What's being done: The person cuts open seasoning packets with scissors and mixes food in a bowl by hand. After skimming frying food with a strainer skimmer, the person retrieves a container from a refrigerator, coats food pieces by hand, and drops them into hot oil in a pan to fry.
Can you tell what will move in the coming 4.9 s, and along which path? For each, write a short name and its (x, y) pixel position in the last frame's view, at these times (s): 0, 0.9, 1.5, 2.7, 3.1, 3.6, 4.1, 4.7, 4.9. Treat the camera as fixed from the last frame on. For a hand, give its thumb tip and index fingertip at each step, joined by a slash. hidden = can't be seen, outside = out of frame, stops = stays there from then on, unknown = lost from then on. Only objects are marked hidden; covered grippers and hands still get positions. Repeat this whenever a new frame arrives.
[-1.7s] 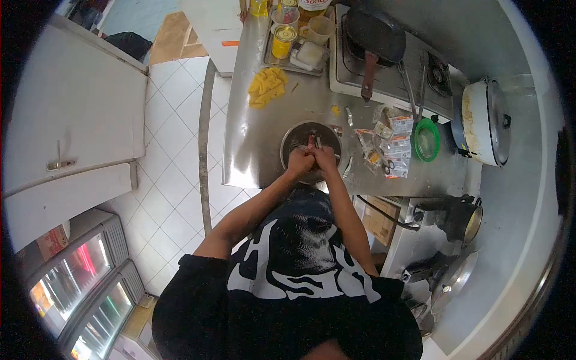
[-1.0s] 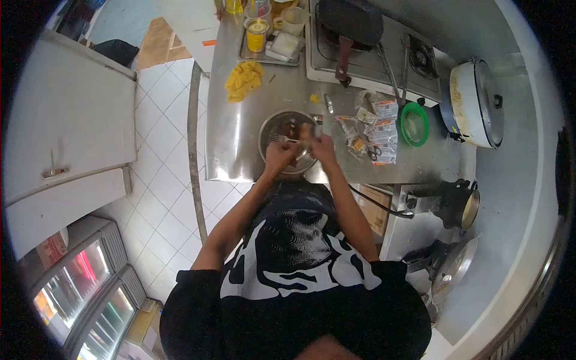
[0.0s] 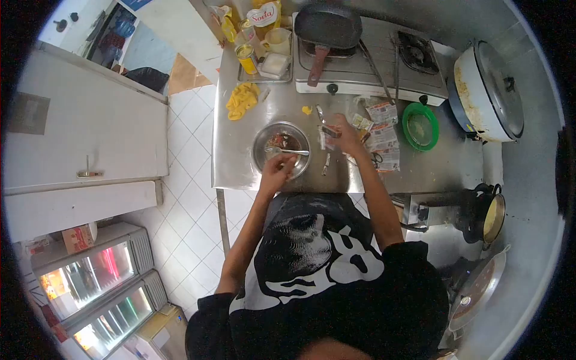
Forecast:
orange and black seasoning sachet: (330, 133) (322, 142) (329, 152) (333, 160) (330, 152) (321, 150) stops
black-handled scissors: (374, 157) (374, 157) hidden (369, 156) (365, 154) (367, 155) (364, 162) (357, 159) (357, 158)
left hand: (294, 159)/(295, 158) (326, 138)/(323, 140) (320, 152)/(321, 143) (341, 166)/(341, 164) (333, 152)/(335, 149) (325, 149)/(327, 148) (323, 147)/(326, 144) stops
right hand: (329, 141)/(333, 119) (325, 146)/(329, 137) (336, 146)/(338, 152) (372, 161)/(377, 156) (370, 164)/(374, 158) (368, 165)/(374, 159) (371, 181)/(382, 164) (363, 178)/(377, 167) (364, 177)/(377, 168)

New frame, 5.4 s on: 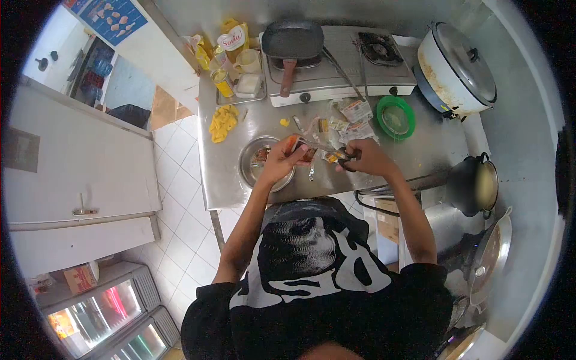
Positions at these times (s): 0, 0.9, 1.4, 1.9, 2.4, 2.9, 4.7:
orange and black seasoning sachet: (301, 148) (322, 151) (335, 142) (277, 170) (263, 160) (258, 163) hidden
black-handled scissors: (335, 153) (343, 149) (365, 147) (350, 163) (350, 163) (350, 163) hidden
left hand: (306, 146)/(308, 144) (329, 149)/(332, 149) (343, 143)/(346, 139) (277, 164)/(279, 162) (258, 163)/(263, 165) (254, 162)/(258, 167) (230, 232)/(230, 227)
right hand: (343, 167)/(357, 159) (354, 163)/(364, 156) (366, 155)/(374, 150) (307, 160)/(302, 157) (267, 157)/(268, 160) (259, 162)/(261, 166) (368, 158)/(371, 152)

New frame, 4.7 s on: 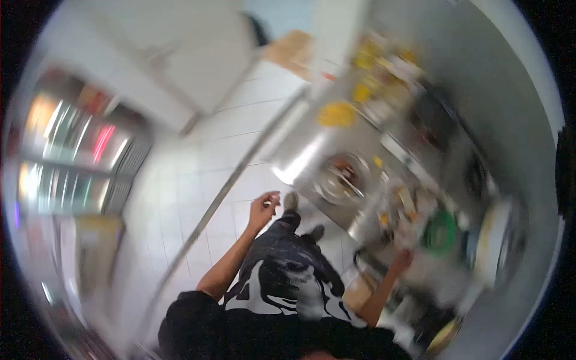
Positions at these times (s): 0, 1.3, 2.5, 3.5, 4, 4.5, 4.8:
glass refrigerator door: (68, 191) (68, 191) (41, 194) (27, 187) stops
plastic-wrapped tray of flour: hidden (33, 183) (33, 183) (34, 178) (34, 174) (38, 202) (54, 230)
left hand: (277, 198)/(279, 194) (136, 261)/(141, 262) (64, 252)/(64, 250) (31, 188)/(33, 189) (29, 189)/(31, 187) (32, 217)/(32, 213) (46, 239)/(47, 236)
right hand: (401, 243)/(406, 241) (138, 187)/(141, 186) (51, 220)/(53, 218) (33, 167)/(35, 164) (30, 162)/(32, 160) (35, 190)/(35, 184) (49, 222)/(51, 218)

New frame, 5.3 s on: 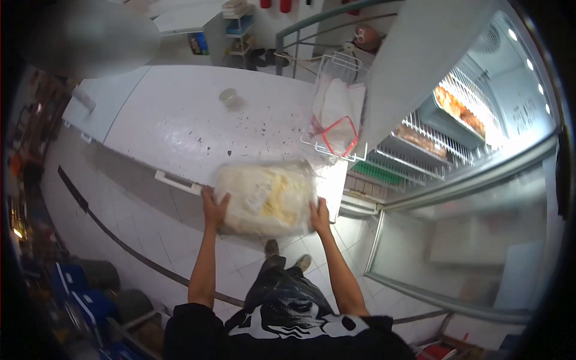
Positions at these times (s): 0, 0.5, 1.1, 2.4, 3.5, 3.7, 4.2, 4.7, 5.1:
glass refrigerator door: (468, 238) (468, 238) (452, 255) (372, 184) hidden hidden hidden hidden hidden
plastic-wrapped tray of flour: (265, 198) (248, 164) (248, 164) (248, 164) (291, 351) outside outside outside outside
left hand: (228, 196)/(212, 188) (299, 272)/(312, 257) outside (180, 163)/(174, 163) outside outside outside outside outside
right hand: (311, 202)/(316, 201) (379, 287)/(376, 285) (460, 302)/(461, 290) (304, 182)/(301, 181) (271, 336)/(268, 332) outside outside outside outside

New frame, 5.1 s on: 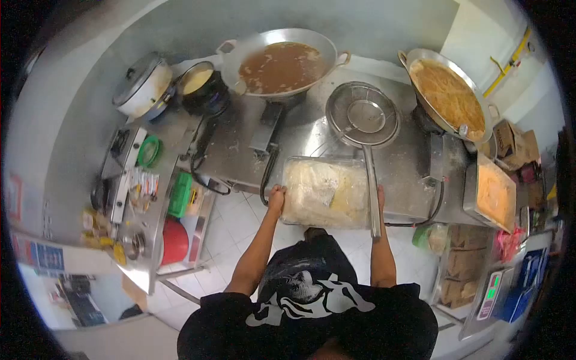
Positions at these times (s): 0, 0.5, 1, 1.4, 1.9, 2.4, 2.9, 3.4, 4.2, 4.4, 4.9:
plastic-wrapped tray of flour: (328, 193) (329, 180) stops
small mesh skimmer: (366, 116) (366, 116) (356, 44) (304, 72) (248, 66) (334, 49) (371, 104) (413, 75) (431, 94) (428, 98) (428, 87)
left hand: (285, 188)/(285, 191) (286, 170)/(288, 171) (237, 173)/(241, 177) (211, 177)/(215, 178) (204, 181)/(208, 183) (208, 203)/(210, 207) (220, 195)/(222, 200) (266, 234)/(266, 239) (293, 239)/(294, 243) (288, 247)/(289, 251) (276, 251)/(277, 255)
right hand: (374, 189)/(371, 187) (331, 135)/(321, 136) (337, 98)/(341, 95) (292, 86)/(297, 87) (254, 88)/(254, 88) (328, 92)/(333, 92) (395, 154)/(394, 150) (444, 141)/(443, 142) (465, 129)/(463, 129) (447, 129)/(446, 130) (440, 109)/(439, 109)

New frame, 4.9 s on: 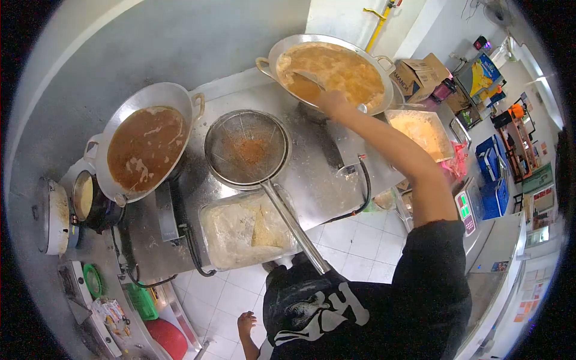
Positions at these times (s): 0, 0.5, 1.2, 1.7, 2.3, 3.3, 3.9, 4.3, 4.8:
small mesh skimmer: (303, 80) (315, 60) (401, 72) (378, 86) (366, 86) (217, 59) (143, 143) (103, 178) (153, 138)
left hand: (250, 312)/(252, 314) (274, 310)/(277, 310) (301, 294)/(305, 295) (309, 293)/(312, 294) (298, 303)/(303, 303) (242, 343)/(245, 341) (263, 345)/(265, 341) (223, 339)/(226, 336) (254, 341)/(254, 339)
right hand: (325, 105)/(325, 105) (352, 75)/(349, 74) (443, 53)/(433, 52) (421, 76)/(418, 75) (422, 74)/(419, 73) (293, 98)/(292, 91) (164, 154)/(162, 147) (138, 182)/(135, 176) (224, 163)/(222, 148)

